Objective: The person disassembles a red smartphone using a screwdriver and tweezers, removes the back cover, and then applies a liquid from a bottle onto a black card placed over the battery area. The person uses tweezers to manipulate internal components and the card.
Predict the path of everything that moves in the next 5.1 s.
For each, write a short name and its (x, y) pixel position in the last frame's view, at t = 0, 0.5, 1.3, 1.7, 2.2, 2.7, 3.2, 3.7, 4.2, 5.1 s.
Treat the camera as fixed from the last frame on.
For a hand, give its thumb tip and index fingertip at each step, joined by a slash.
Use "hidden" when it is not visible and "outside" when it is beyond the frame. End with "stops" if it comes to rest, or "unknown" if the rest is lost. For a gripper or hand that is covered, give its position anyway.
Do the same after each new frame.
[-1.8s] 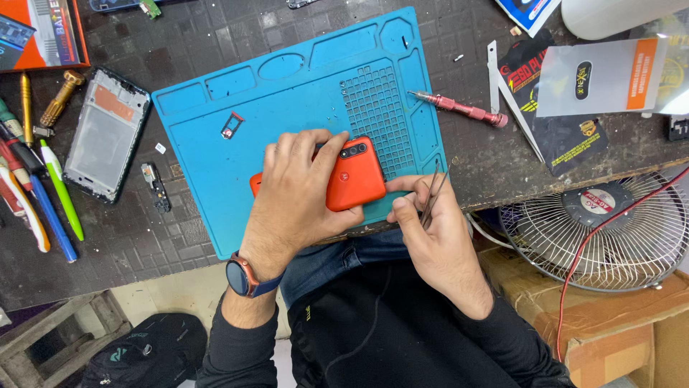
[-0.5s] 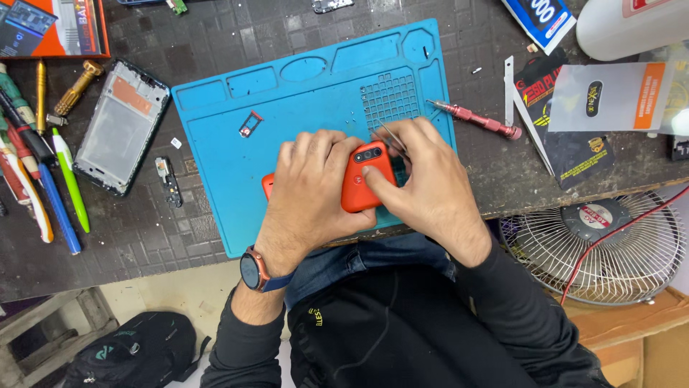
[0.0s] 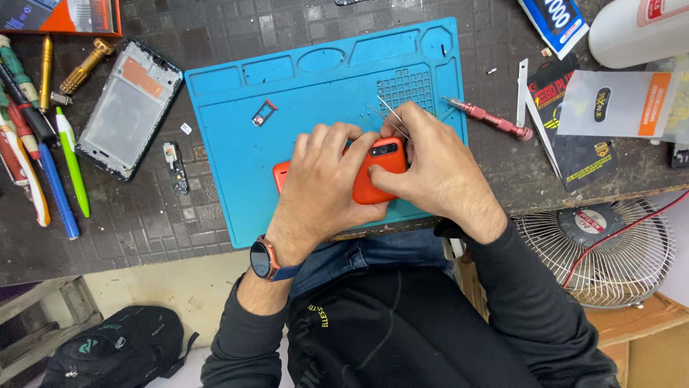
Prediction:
red phone back cover: (342, 176) (342, 175) (344, 177) (350, 183) (348, 186) (357, 196) (351, 210) (346, 213) (348, 215) (356, 193)
metal tweezers: (394, 121) (391, 122) (407, 126) (415, 144) (390, 155) (417, 154) (418, 192) (417, 198) (415, 203) (442, 184)
left hand: (378, 201)/(372, 139) (376, 201)/(370, 140) (379, 202)/(374, 139) (371, 212)/(362, 140) (366, 213)/(362, 147) (388, 223)/(372, 155) (374, 240)/(366, 171) (361, 243)/(359, 175) (366, 244)/(356, 181) (379, 207)/(386, 173)
right hand: (377, 172)/(393, 137) (376, 171)/(393, 133) (385, 173)/(397, 132) (413, 205)/(408, 133) (405, 207)/(394, 139) (420, 227)/(418, 142) (414, 247)/(414, 161) (406, 258)/(413, 166) (403, 259)/(411, 167) (427, 230)/(434, 160)

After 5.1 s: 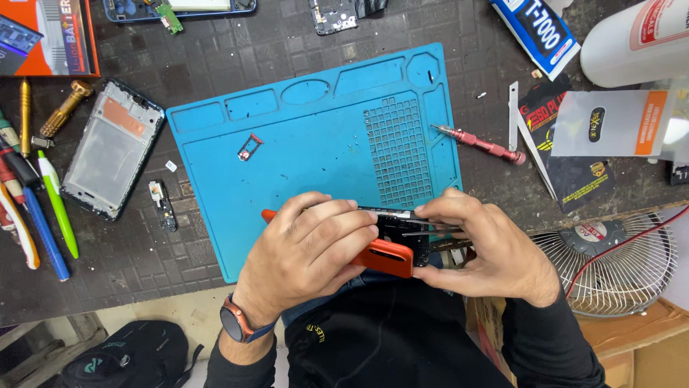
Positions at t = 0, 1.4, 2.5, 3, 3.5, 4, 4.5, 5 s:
red phone back cover: (342, 246) (346, 230) (330, 222) (326, 205) (333, 200) (332, 201) (331, 194) (331, 191)
black phone body with battery and circuit board: (379, 230) (383, 210) (369, 203) (361, 184) (348, 204) (335, 224) stops
metal tweezers: (433, 227) (473, 159) (479, 160) stops
pink precision screwdriver: (482, 144) (482, 144) (520, 130) (454, 183) (456, 193) (485, 232) (482, 180) (470, 168)
left hand: (368, 256)/(372, 227) (360, 254)/(361, 204) (346, 248)/(347, 184) (346, 222)/(349, 169) (355, 220)/(345, 166) (351, 214)/(332, 189) (351, 209)/(329, 183) (327, 201)/(330, 182)
right hand: (419, 275)/(423, 206) (472, 165)/(479, 154) (525, 139)/(534, 133) (429, 201)/(451, 176) (459, 216)/(465, 192) (444, 253)/(465, 243) (467, 207)/(515, 177) (461, 190)/(506, 149)

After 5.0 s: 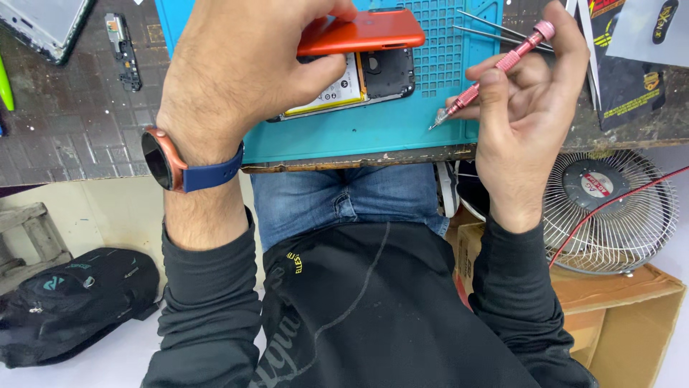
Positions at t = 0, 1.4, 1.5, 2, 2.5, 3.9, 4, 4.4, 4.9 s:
red phone back cover: (336, 34) (334, 55) (333, 57) (338, 54) (341, 52) (335, 53) (333, 57) (330, 61) (335, 67)
black phone body with battery and circuit board: (339, 84) hidden hidden (344, 20) (347, 17) (343, 14) (340, 18) (340, 22) (349, 24)
pink precision screwdriver: (495, 73) outside outside outside outside outside outside outside outside
left hand: (329, 53)/(337, 15) (357, 111)/outside (358, 111)/outside (372, 69)/outside (373, 50)/outside outside (335, 5)/outside (334, 10)/outside (349, 13)/(351, 1)
right hand: (491, 75)/(557, 21) outside outside outside outside outside outside (384, 3)/outside outside

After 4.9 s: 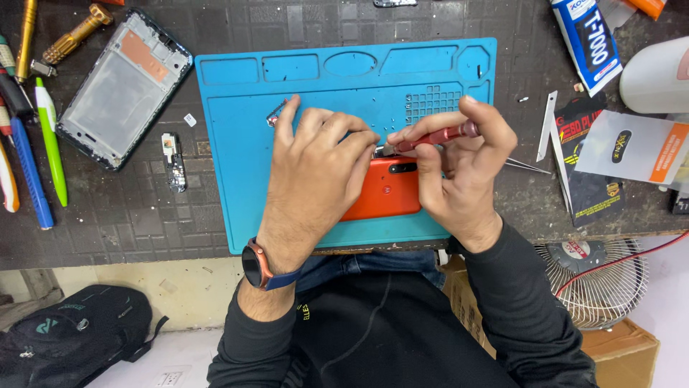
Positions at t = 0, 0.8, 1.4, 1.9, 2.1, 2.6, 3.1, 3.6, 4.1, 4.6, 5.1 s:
red phone back cover: (356, 191) (359, 188) (358, 187) (357, 191) (355, 182) (348, 177) (336, 177) (334, 179) (340, 177) stops
black phone body with battery and circuit board: (368, 156) (366, 156) (368, 156) (367, 158) (366, 171) (363, 203) (360, 207) (358, 211) (361, 208) stops
metal tweezers: (519, 164) (519, 164) (519, 164) (519, 164) (519, 164) (519, 164) (519, 164) (519, 164) (519, 164) (500, 168) (464, 218)
pink precision screwdriver: (431, 137) (460, 134) (473, 139) (508, 143) (480, 149) (435, 171) stops
left hand: (368, 151)/(370, 141) (380, 161)/(377, 147) (386, 155)/(379, 142) (386, 224)/(385, 139) (386, 217)/(380, 146) (380, 206)/(370, 133) (372, 208)/(362, 137) (372, 211)/(359, 139) (376, 213)/(365, 139) stops
right hand: (416, 138)/(460, 100) (440, 135)/(498, 102) (457, 135)/(511, 108) (486, 136)/(563, 99) (461, 151)/(494, 102) (454, 190)/(467, 164) (437, 215)/(441, 201) (427, 221)/(419, 197) (427, 210)/(424, 192) (488, 175)/(506, 164) (458, 221)/(470, 213)

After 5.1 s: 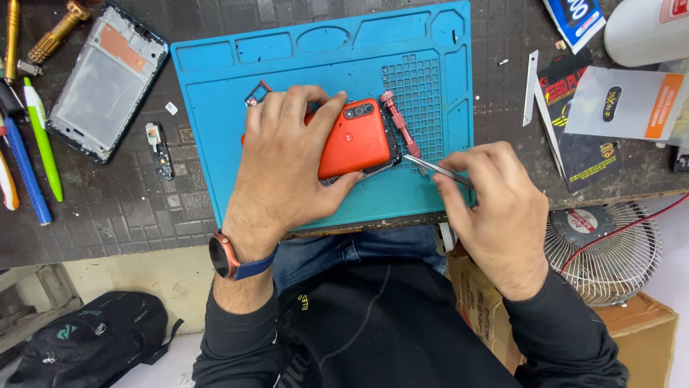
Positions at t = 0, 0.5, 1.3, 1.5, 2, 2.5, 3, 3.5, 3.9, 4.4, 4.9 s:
red phone back cover: (321, 143) (320, 144) (322, 141) (324, 145) (332, 148) (337, 150) (338, 149) (334, 146) stops
metal tweezers: (444, 172) (424, 175) (408, 165) (405, 161) (405, 163) (405, 167) (511, 98) (537, 83) stops
left hand: (356, 178)/(338, 99) (356, 179)/(345, 98) (355, 180)/(355, 102) (353, 180)/(353, 108) (372, 172)/(363, 94) (377, 167)/(362, 94) (377, 167)/(363, 95) (375, 168)/(360, 95) (363, 156)/(359, 94) (363, 149)/(358, 94) (372, 153)/(361, 95)
right hand: (440, 179)/(451, 169) (420, 179)/(430, 173) (403, 170)/(416, 164) (399, 167)/(412, 162) (399, 170)/(417, 163) (401, 170)/(419, 166) (475, 148)/(510, 112) (409, 134)/(407, 131) (365, 146)/(408, 143) (362, 142)/(407, 128) (370, 139)/(399, 132)

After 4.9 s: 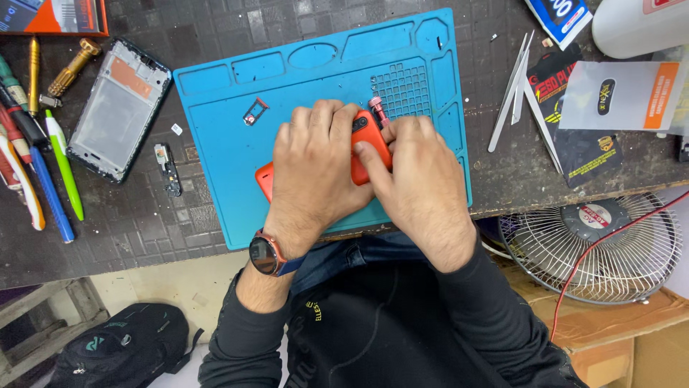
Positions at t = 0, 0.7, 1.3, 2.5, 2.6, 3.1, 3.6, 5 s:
red phone back cover: (327, 158) (332, 161) (331, 160) (334, 164) (325, 161) (317, 193) (325, 159) (326, 140)
black phone body with battery and circuit board: hidden (371, 133) (374, 138) (371, 143) (363, 139) (345, 172) (375, 143) (348, 167)
pink precision screwdriver: (382, 116) (382, 116) (382, 116) (430, 106) (402, 121) stops
black motherboard cover plate: hidden (378, 127) (429, 108) stops
left hand: (367, 163)/(351, 109) (370, 169)/(351, 111) (371, 176)/(350, 107) (351, 188)/(328, 124) (347, 184)/(316, 123) (352, 202)/(309, 152) (346, 191)/(336, 117) (320, 165)/(342, 107)
right hand: (363, 149)/(392, 141) (389, 145)/(394, 142) (429, 132)/(467, 109) (424, 158)/(444, 143) (405, 181)/(416, 159) (376, 214)/(384, 195) (396, 176)/(398, 158) (397, 169)/(410, 133)

